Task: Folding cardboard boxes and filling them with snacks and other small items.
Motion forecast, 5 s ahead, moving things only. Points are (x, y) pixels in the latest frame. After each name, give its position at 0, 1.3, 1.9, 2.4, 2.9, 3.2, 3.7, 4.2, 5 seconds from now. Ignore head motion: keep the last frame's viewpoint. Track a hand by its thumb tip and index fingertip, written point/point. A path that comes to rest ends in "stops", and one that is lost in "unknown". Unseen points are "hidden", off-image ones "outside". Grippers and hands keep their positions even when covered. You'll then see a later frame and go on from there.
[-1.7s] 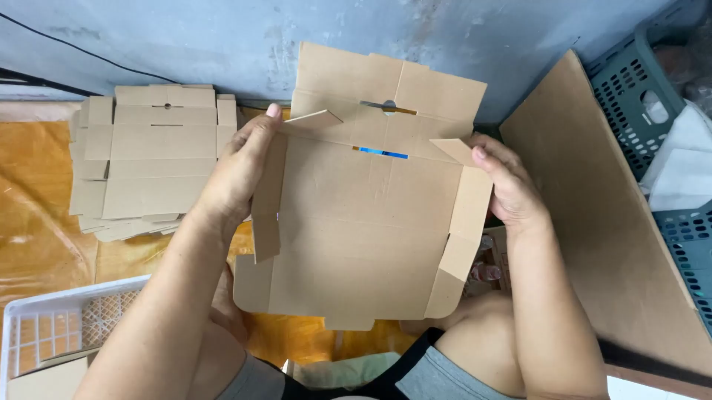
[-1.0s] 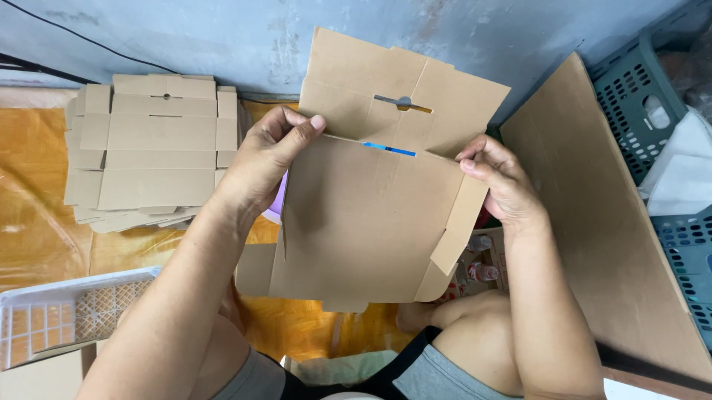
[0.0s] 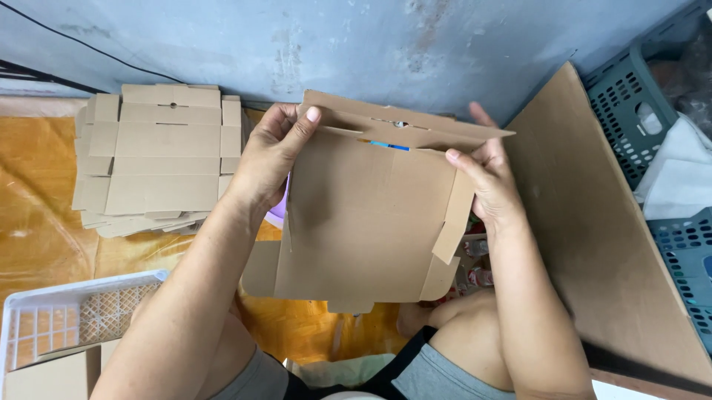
brown cardboard box: (369, 200) (370, 214) (367, 215) (366, 215) (367, 210) (367, 212) (371, 204) (369, 203) (355, 205)
left hand: (316, 109)/(312, 118) (296, 118)/(302, 118) (306, 117)/(312, 115) (308, 129)/(304, 110) (323, 148)/(306, 135) (312, 161)/(310, 120) (300, 161)/(324, 114) (302, 151)/(319, 124) (306, 141)/(294, 120)
right hand: (447, 152)/(474, 107) (440, 173)/(459, 114) (444, 160)/(453, 126) (445, 164)/(455, 119) (434, 171)/(444, 141) (430, 178)/(438, 138) (439, 176)/(450, 139) (438, 172)/(456, 137) (431, 164)/(442, 125)

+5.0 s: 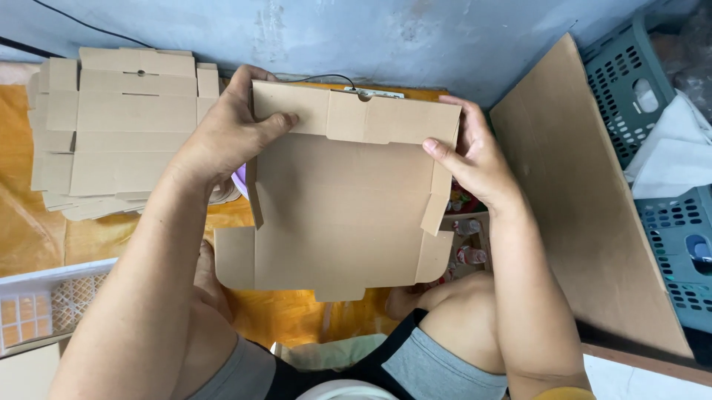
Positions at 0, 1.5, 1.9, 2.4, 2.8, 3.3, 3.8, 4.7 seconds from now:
brown cardboard box: (347, 187) (360, 217) (362, 227) (343, 223) (349, 233) (342, 229) (329, 87) (376, 73)
left hand: (291, 115)/(277, 90) (351, 195)/(352, 149) (349, 182)/(351, 153) (326, 166)/(337, 165) (324, 170)/(340, 167) (320, 170)/(330, 163) (250, 81)/(253, 89) (192, 31)/(232, 19)
right hand: (429, 142)/(441, 99) (397, 166)/(404, 119) (408, 157)/(403, 133) (400, 166)/(392, 129) (386, 170)/(381, 163) (373, 170)/(371, 164) (462, 103)/(460, 106) (462, 119)/(465, 79)

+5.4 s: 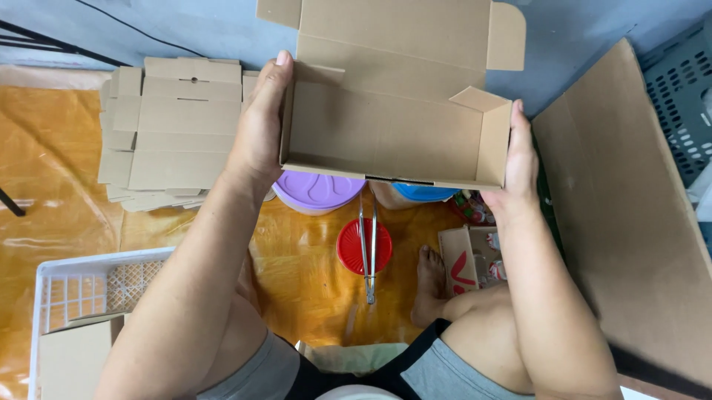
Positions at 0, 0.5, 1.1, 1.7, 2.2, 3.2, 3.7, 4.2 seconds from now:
brown cardboard box: (395, 111) (399, 104) (389, 98) (383, 93) (382, 98) (386, 102) stops
left hand: (283, 54)/(302, 78) (290, 57)/(291, 83) (278, 46)/(282, 63) (271, 44)/(278, 65) (278, 50)/(282, 72) (274, 80)/(266, 53) (287, 73)/(277, 61) (286, 72)/(292, 58)
right hand: (520, 104)/(481, 100) (517, 107)/(494, 108) (523, 105)/(500, 89) (496, 118)/(502, 93) (493, 113)/(501, 92) (481, 115)/(488, 90) (478, 114)/(481, 94) (479, 111)/(479, 97)

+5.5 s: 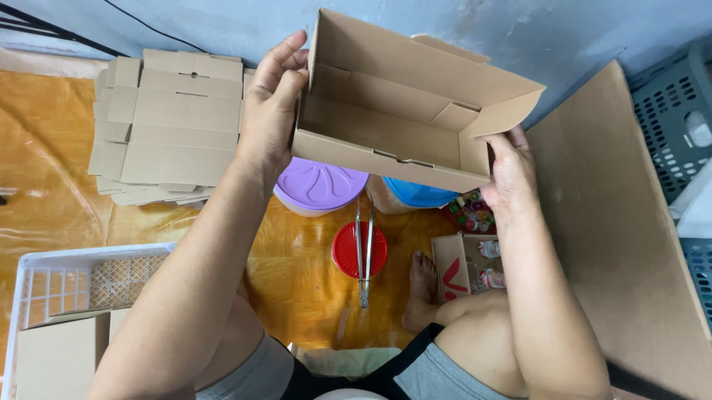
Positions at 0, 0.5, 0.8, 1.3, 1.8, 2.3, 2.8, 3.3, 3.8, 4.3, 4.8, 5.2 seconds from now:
brown cardboard box: (398, 113) (396, 131) (395, 128) (396, 133) (381, 135) (355, 128) (310, 150) (333, 116) (265, 155) (285, 161) (315, 169) (266, 178)
left hand: (303, 70)/(303, 35) (294, 67)/(302, 66) (304, 70)/(302, 70) (309, 81)/(311, 69) (321, 91)/(324, 96) (292, 95)/(294, 102) (263, 124)/(250, 119) (283, 86)/(287, 85) (246, 231)/(238, 243) unknown
right hand: (478, 128)/(490, 106) (499, 121)/(487, 108) (492, 120)/(486, 111) (476, 127)/(478, 119) (461, 124)/(465, 116) (438, 125)/(430, 122) (530, 125)/(520, 127) (515, 194)/(519, 190) (486, 215)/(488, 206) (472, 217)/(475, 210) (477, 214)/(475, 206) (469, 215)/(475, 206)

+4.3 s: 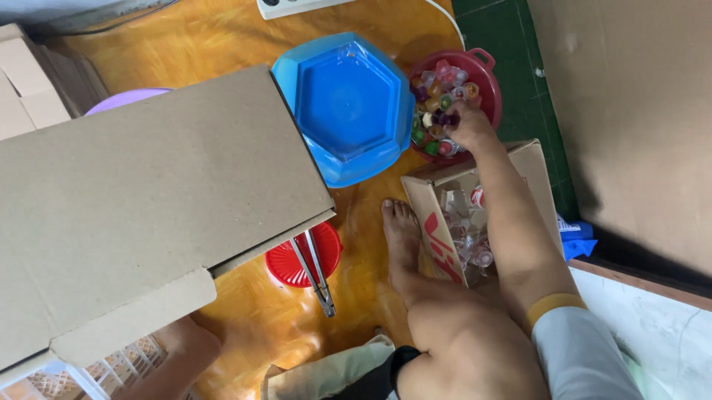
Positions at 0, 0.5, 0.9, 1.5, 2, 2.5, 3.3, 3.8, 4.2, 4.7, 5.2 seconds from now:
brown cardboard box: (129, 187) (146, 223) (129, 209) (101, 208) (165, 174) (138, 206) (156, 187) (147, 192) (144, 199) stops
handful of small jelly cups: (451, 118) (450, 115) (447, 119) (466, 99) (325, 157) (256, 201) (225, 162) (206, 158) (210, 160) (203, 176) (196, 190)
right hand: (445, 127)/(448, 113) (448, 129)/(445, 114) (438, 133)/(444, 114) (471, 95)/(474, 83) (308, 167)/(300, 132) (233, 209)/(246, 183) (198, 168)/(232, 141) (199, 158)/(228, 127) (186, 174)/(186, 155) (90, 230)/(142, 203) (169, 192)/(183, 177)

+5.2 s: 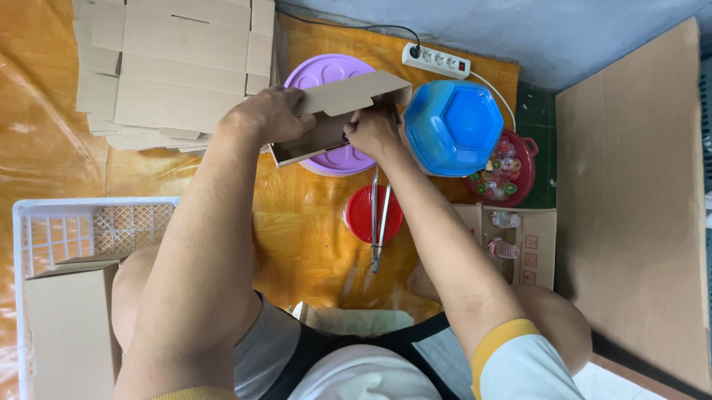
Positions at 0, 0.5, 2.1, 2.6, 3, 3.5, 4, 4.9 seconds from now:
sealed water cup with red label: hidden hidden (475, 245) (536, 247) (509, 232) (480, 189) (445, 187) (455, 168)
right hand: (346, 122)/(351, 120) (359, 132)/(352, 112) (468, 253)/(481, 250) (524, 257)/(553, 246) (528, 241)/(527, 199) (482, 231)/(525, 151) (482, 169)/(470, 140) (487, 165)/(484, 115)

